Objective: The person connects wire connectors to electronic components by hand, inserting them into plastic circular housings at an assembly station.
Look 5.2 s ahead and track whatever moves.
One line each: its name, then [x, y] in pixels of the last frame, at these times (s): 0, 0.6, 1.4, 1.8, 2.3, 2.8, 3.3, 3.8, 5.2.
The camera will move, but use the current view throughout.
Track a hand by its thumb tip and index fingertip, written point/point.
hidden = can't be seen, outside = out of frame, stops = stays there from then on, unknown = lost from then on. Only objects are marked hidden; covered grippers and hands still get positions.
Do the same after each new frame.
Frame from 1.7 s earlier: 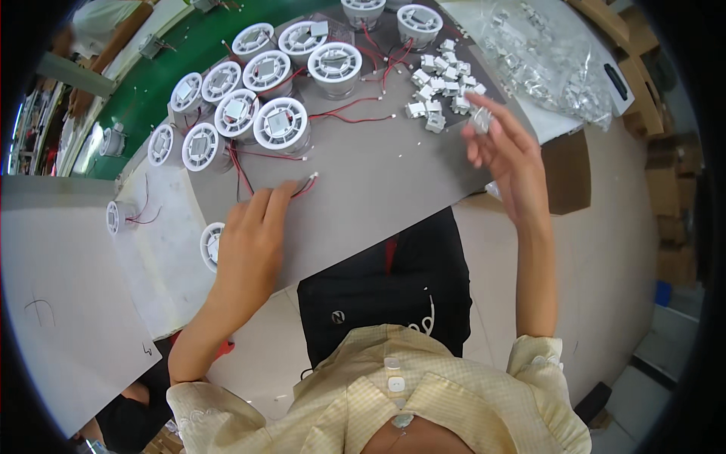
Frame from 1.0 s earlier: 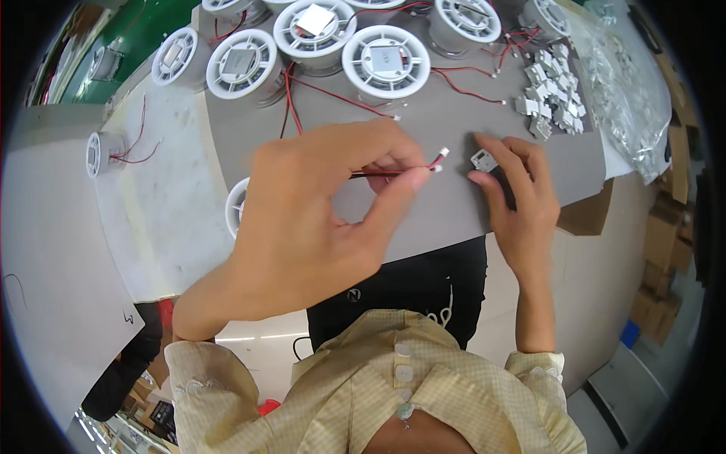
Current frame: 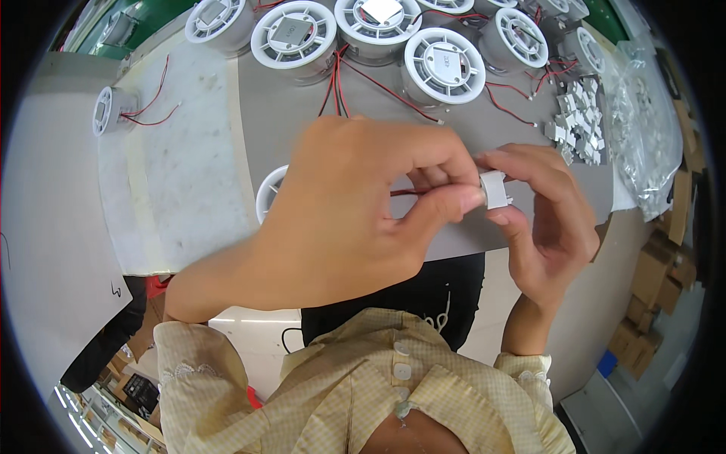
round white housing with red and black wires: [276, 195] [315, 206] [354, 217] [355, 208] outside [129, 8] stops
small white connector block: [493, 190] [438, 193] [415, 200] [412, 187] outside [167, 0] hidden hidden hidden
round white housing with red and black wires: hidden hidden hidden hidden hidden outside [67, 71] [248, 192] [258, 188]
small white connector block: hidden hidden hidden hidden hidden hidden hidden [606, 148] [492, 176]
left hand: [460, 198]/[453, 188] [374, 199]/[378, 188] [353, 236]/[356, 159] [371, 237]/[375, 154] outside outside unknown
right hand: [483, 210]/[500, 154] [455, 209]/[450, 175] [415, 226]/[411, 199] [412, 220]/[406, 184] [574, 155]/[617, 68] [604, 169]/[619, 134] [631, 161]/[635, 145] [592, 131]/[595, 126] [497, 167]/[505, 143]

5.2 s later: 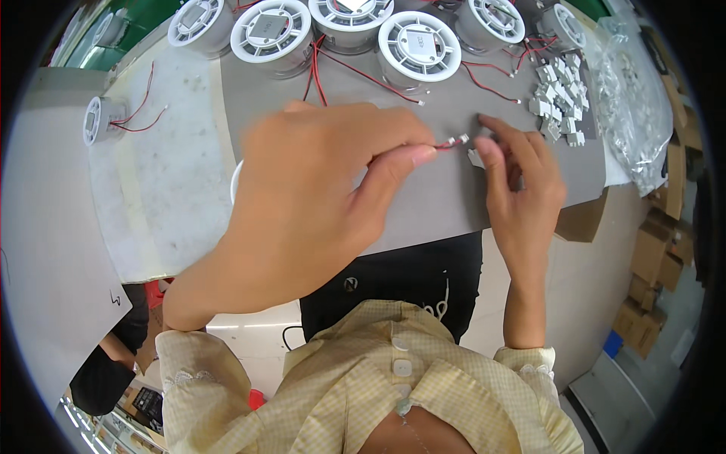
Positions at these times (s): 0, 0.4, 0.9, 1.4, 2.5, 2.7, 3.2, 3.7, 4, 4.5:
round white housing with red and black wires: [240, 184] [248, 195] [241, 196] [233, 199] [242, 200] [259, 205] [300, 218] [312, 212] [319, 213] [76, 78]
small white connector block: [478, 158] [474, 175] [460, 147] [466, 147] [417, 182] [405, 184] [345, 207] [358, 200] [363, 206] [88, 40]
left hand: [407, 158]/[407, 144] [412, 165]/[408, 155] [394, 185]/[393, 185] [394, 188]/[398, 180] [374, 200]/[377, 179] [316, 221]/[339, 153] [294, 242]/[306, 165] [328, 238]/[329, 158] [332, 236]/[337, 161] [94, 110]/[77, 45]
right hand: [482, 148]/[489, 123] [475, 194]/[469, 176] [457, 168]/[464, 138] [480, 162]/[452, 105] [441, 200]/[422, 148] [434, 200]/[410, 165] [375, 218]/[349, 192] [366, 221]/[359, 185] [378, 212]/[369, 183] [468, 181]/[509, 44]

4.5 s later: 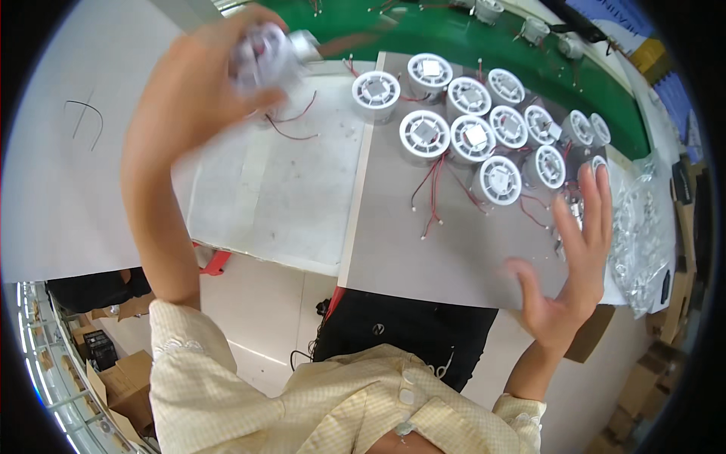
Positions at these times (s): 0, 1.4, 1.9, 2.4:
round white housing with red and black wires: [263, 59] [263, 26] stops
small white connector block: [303, 45] [279, 19] stops
round white housing with red and black wires: hidden [330, 230] [346, 208] [356, 207]
left hand: [269, 98]/[276, 33] [334, 219]/[336, 148] [391, 231]/[411, 219] [408, 246]/[428, 235]
right hand: [502, 257]/[537, 196] [615, 252]/[622, 239] [592, 211]/[594, 212] [593, 210]/[593, 224]

